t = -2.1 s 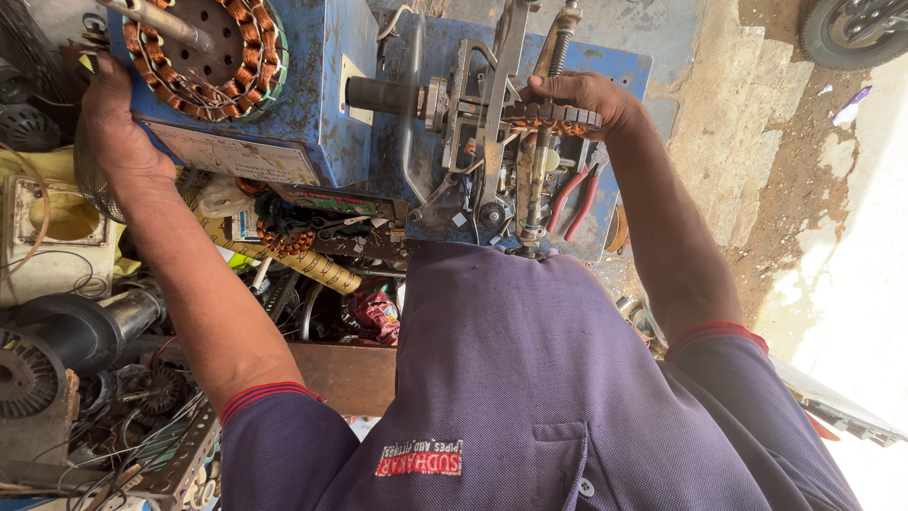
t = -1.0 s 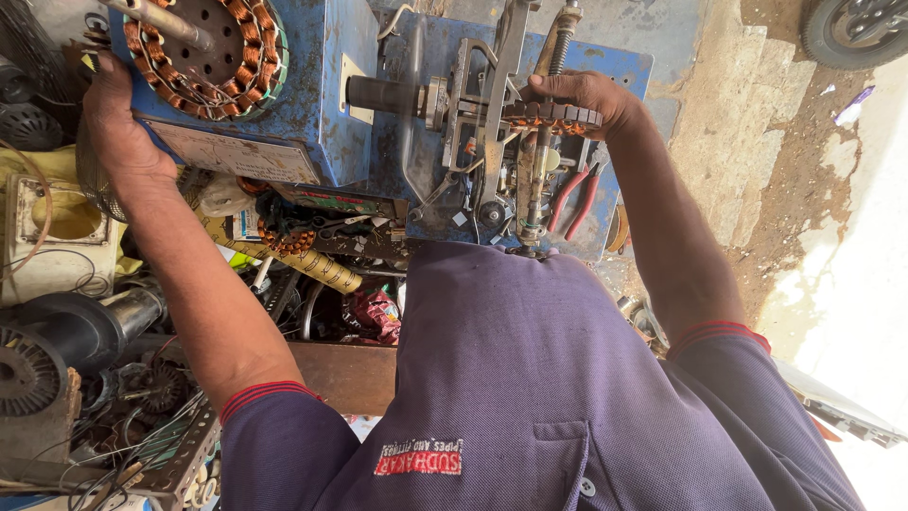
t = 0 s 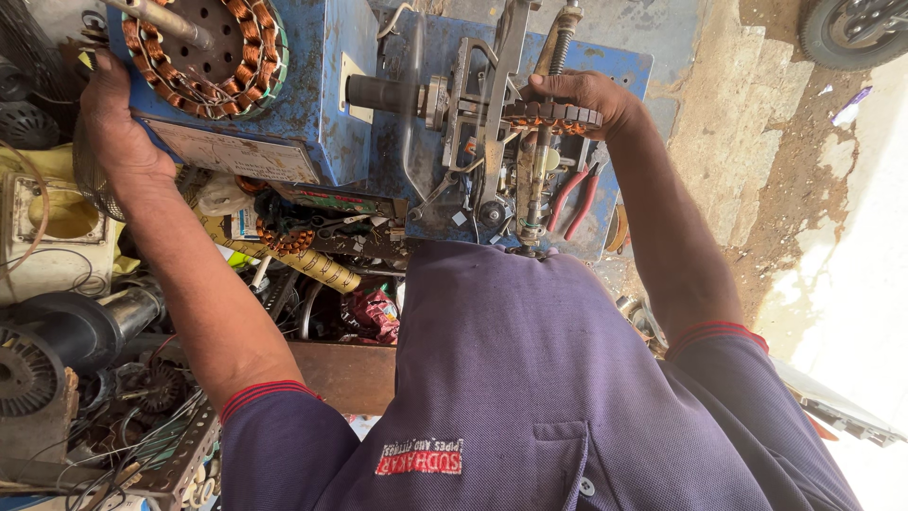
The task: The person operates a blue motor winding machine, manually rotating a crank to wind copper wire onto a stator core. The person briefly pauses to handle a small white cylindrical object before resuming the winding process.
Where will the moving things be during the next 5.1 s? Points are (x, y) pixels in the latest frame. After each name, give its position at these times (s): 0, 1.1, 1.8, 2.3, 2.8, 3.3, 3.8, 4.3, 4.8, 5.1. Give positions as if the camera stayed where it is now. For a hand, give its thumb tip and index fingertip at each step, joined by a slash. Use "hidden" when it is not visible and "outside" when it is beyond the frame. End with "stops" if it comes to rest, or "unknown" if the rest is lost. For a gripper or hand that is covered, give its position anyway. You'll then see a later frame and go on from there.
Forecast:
right hand: (537, 78)/(523, 97) (538, 78)/(521, 99) (538, 77)/(524, 96) (536, 77)/(523, 98) (535, 77)/(521, 97) (536, 78)/(519, 100) (537, 76)/(521, 96) (536, 78)/(520, 99) (542, 96)/(529, 86) (537, 147)/(580, 105)

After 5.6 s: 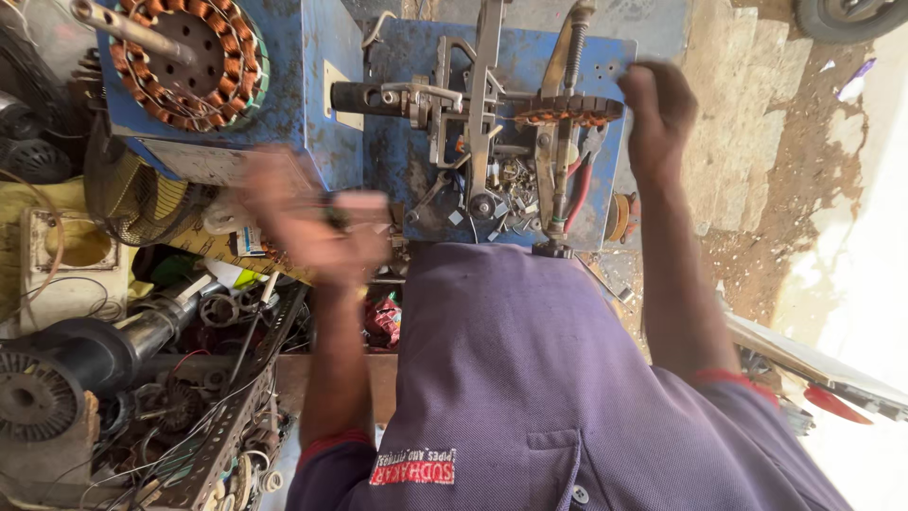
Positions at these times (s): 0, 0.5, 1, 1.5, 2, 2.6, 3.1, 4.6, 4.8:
stator core with copper coils: (566, 109) (568, 119) (580, 123) (583, 124) (575, 120) (578, 125) (572, 139) hidden hidden
left hand: (359, 209)/(285, 172) (524, 142)/(519, 137) (532, 64)/(534, 86) (570, 101)/(549, 101) (540, 144)/(523, 159) (550, 101)/(541, 97) (578, 91)/(560, 74) outside (372, 101)/(366, 71)
right hand: (624, 82)/(625, 71) (550, 138)/(546, 117) (558, 145)/(565, 103) (567, 145)/(584, 115) (563, 135)/(586, 100) (564, 137)/(583, 115) (633, 140)/(588, 130) (550, 46)/(564, 10) (626, 107)/(627, 80)

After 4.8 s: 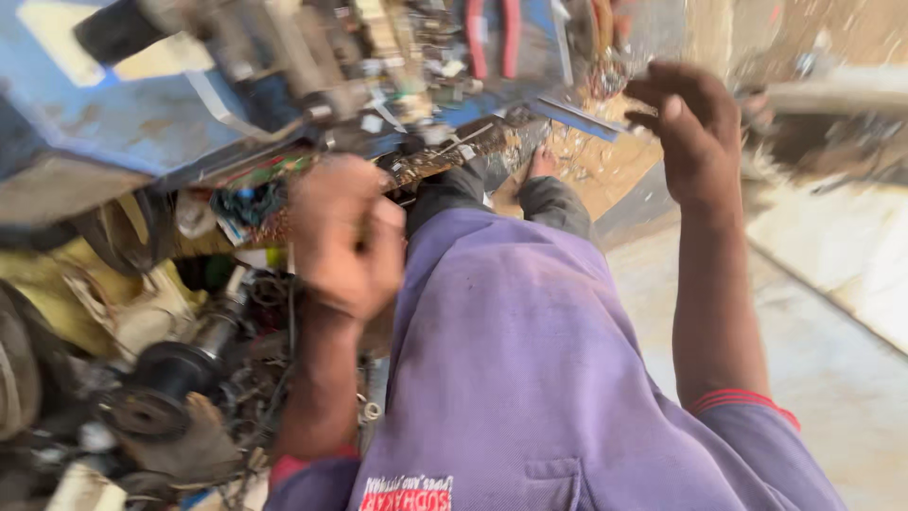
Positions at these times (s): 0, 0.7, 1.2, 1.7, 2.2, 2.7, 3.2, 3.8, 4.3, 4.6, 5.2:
small white cylinder with orange end and red wires: hidden (461, 32) (461, 32) (448, 64) (579, 292) (510, 363) (485, 349) (481, 343) (485, 338) (486, 320) (460, 313)
left hand: (388, 200)/(375, 177) (460, 145)/(459, 134) (436, 83)/(432, 56) (449, 89)/(445, 81) (556, 285)/(543, 278) (506, 342)/(477, 326) (499, 370)/(475, 320) (510, 363)/(480, 314) (516, 356)/(483, 309) (502, 334)/(485, 311) (465, 317)/(447, 281)
right hand: (662, 102)/(655, 63) (627, 140)/(653, 119) (592, 220)/(619, 187) (582, 255)/(610, 219) (593, 278)/(589, 257) (514, 363)/(519, 336) (508, 298)/(501, 297) (489, 293)/(472, 297) (492, 281)/(472, 288) (499, 268)/(484, 275) (496, 280)/(487, 273)

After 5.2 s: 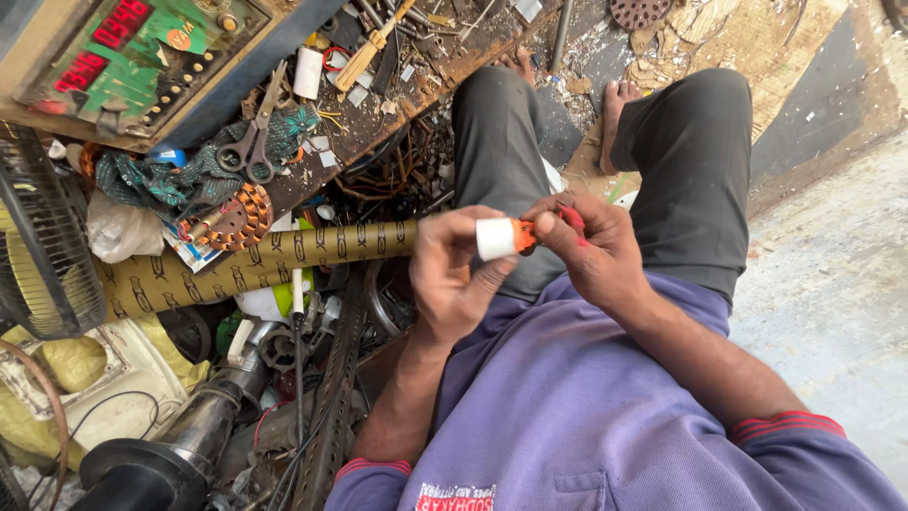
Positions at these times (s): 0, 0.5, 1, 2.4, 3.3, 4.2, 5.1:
small white cylinder with orange end and red wires: (502, 237) (489, 224) (537, 218) (715, 120) hidden hidden hidden
left hand: (511, 258)/(484, 220) (501, 250)/(485, 209) (544, 239)/(525, 201) (668, 168)/(653, 144) (581, 32)/outside outside (628, 53)/(622, 56)
right hand: (540, 221)/(529, 219) (542, 231)/(534, 220) (574, 217)/(565, 211) outside outside outside outside

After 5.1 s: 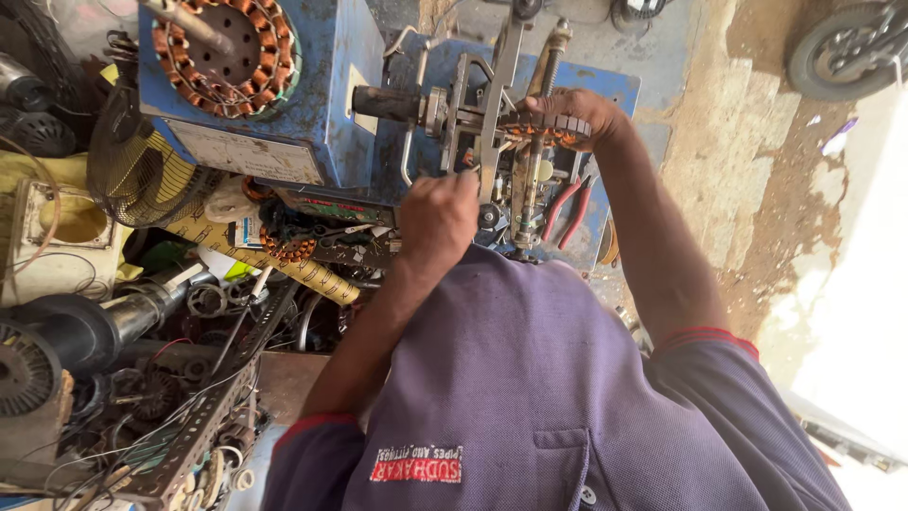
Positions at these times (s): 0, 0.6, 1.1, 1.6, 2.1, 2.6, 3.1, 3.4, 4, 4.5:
left hand: (472, 180)/(469, 179) (465, 207)/(465, 195) (433, 140)/(400, 92) (385, 216)/(379, 211) (371, 224)/(371, 218) (127, 62)/(140, 76) (143, 47)/(167, 53) (138, 46)/(164, 53) (129, 76)/(160, 56) (127, 77)/(150, 51)

